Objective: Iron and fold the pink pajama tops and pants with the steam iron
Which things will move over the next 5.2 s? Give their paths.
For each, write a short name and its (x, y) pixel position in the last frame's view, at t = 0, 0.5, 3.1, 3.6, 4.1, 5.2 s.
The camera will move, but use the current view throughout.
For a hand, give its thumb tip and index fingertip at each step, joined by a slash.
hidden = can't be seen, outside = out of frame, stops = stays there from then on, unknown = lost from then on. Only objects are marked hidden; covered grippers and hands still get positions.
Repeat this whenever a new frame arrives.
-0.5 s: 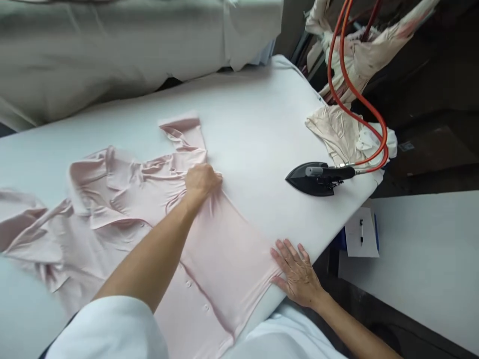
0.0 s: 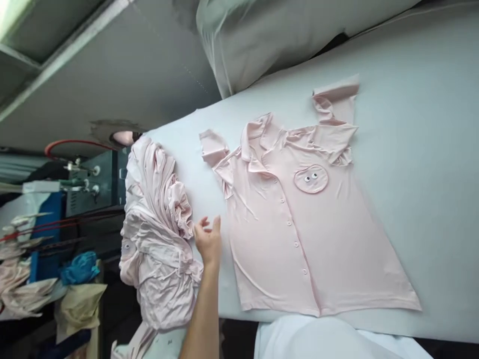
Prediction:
black steam iron: (424, 221) (333, 212) outside stops
pink pajama top with heart patch: (292, 219) (292, 219) (291, 240) (310, 283) (305, 289) (302, 287)
left hand: (227, 228)/(221, 225) (245, 301)/(249, 316) (249, 297)/(244, 284) unknown

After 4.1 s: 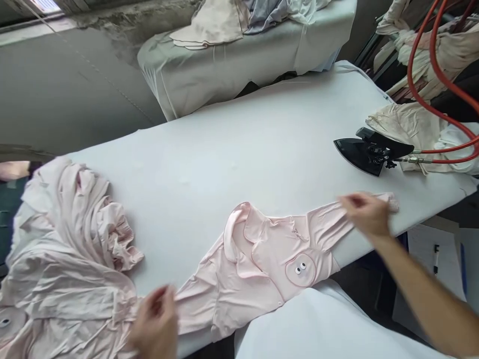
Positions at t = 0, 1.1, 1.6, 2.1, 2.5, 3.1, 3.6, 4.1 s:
pink pajama top with heart patch: (262, 269) (256, 265) (250, 259) (250, 259) (250, 259) (250, 257) (250, 256) (245, 258)
left hand: (170, 287)/(163, 286) (214, 245)/(217, 242) (212, 229)/(205, 228) (221, 232)/(230, 224) (219, 232)/(234, 224) (221, 230)/(230, 226) (221, 227)/(228, 226) (214, 245)/(208, 237)
right hand: (341, 197)/(340, 201) (271, 223)/(268, 223) (265, 206)/(270, 203) (268, 214)/(260, 212) (267, 214)/(256, 215) (265, 213)/(255, 213) (263, 213)/(255, 214) (248, 218)/(247, 207)

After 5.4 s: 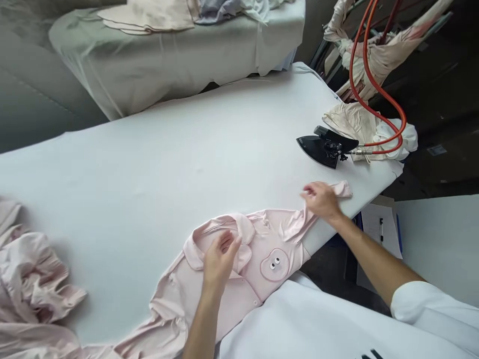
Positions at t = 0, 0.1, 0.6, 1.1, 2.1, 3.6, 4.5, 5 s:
black steam iron: (324, 148) (324, 148) (324, 148) (324, 148) (324, 148) (237, 254) (212, 269) (171, 252)
pink pajama top with heart patch: (239, 274) (241, 271) (239, 262) (238, 262) (240, 275) (222, 288) (219, 305) (222, 275)
left hand: (238, 239)/(232, 234) (247, 221)/(245, 221) (236, 211)/(238, 209) (237, 214)/(237, 211) (227, 207)/(236, 213) (218, 213)/(206, 215) (188, 237)/(190, 239) (115, 267)/(119, 266)
right hand: (300, 197)/(299, 197) (276, 209)/(276, 209) (267, 202)/(268, 204) (268, 201)/(269, 206) (255, 236)/(269, 241) (235, 237)/(244, 248) (189, 294)/(214, 285) (124, 293)/(167, 266)

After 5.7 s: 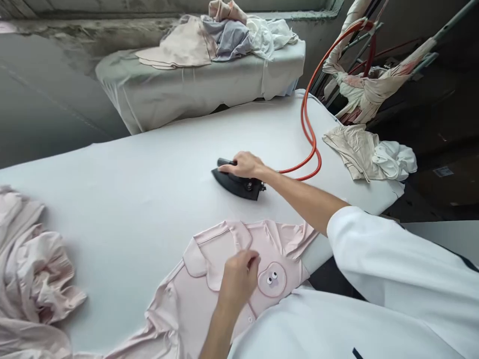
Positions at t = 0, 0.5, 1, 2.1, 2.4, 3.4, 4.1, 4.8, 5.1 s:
black steam iron: (239, 181) (262, 157) (257, 159) (258, 254) (254, 214) (266, 272) (279, 264) (279, 218) (311, 181)
pink pajama top with heart patch: (221, 279) (240, 277) (239, 261) (229, 294) (229, 281) (234, 300) (239, 292) stops
left hand: (255, 258)/(260, 261) (249, 227)/(250, 229) (238, 228)/(234, 226) (225, 220)/(210, 221) (223, 219)/(210, 224) (218, 294)/(212, 311) (229, 268)/(229, 271) (212, 240)/(214, 242) outside
right hand: (220, 168)/(237, 171) (269, 221)/(272, 226) (247, 142)/(251, 134) (248, 270)/(264, 261) (239, 224)/(255, 217) (249, 295)/(270, 287) (276, 288)/(291, 274) (266, 215)/(281, 214) (329, 254)/(337, 263)

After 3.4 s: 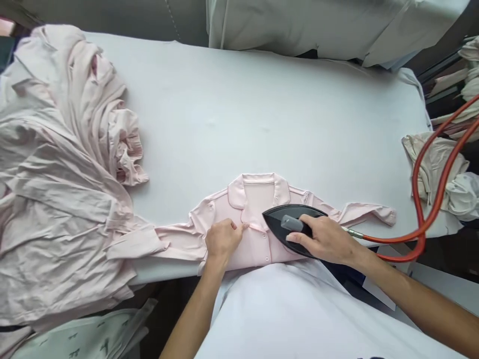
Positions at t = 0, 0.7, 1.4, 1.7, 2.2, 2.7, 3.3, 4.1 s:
black steam iron: (293, 226) (307, 226) (318, 191) (374, 171) (374, 171) (374, 171) (367, 160) (283, 200)
left hand: (246, 223)/(236, 233) (269, 206)/(264, 210) (267, 176)/(261, 180) (214, 308)/(207, 317) (229, 311)/(229, 304) (269, 178)/(275, 172) (271, 168)/(271, 168) (274, 169)/(265, 164)
right hand: (287, 232)/(304, 236) (313, 238)/(327, 236) (323, 178)/(332, 186) (364, 238)/(365, 249) (330, 277)/(322, 269) (341, 231)/(336, 225) (373, 147)/(368, 157) (273, 194)/(285, 198)

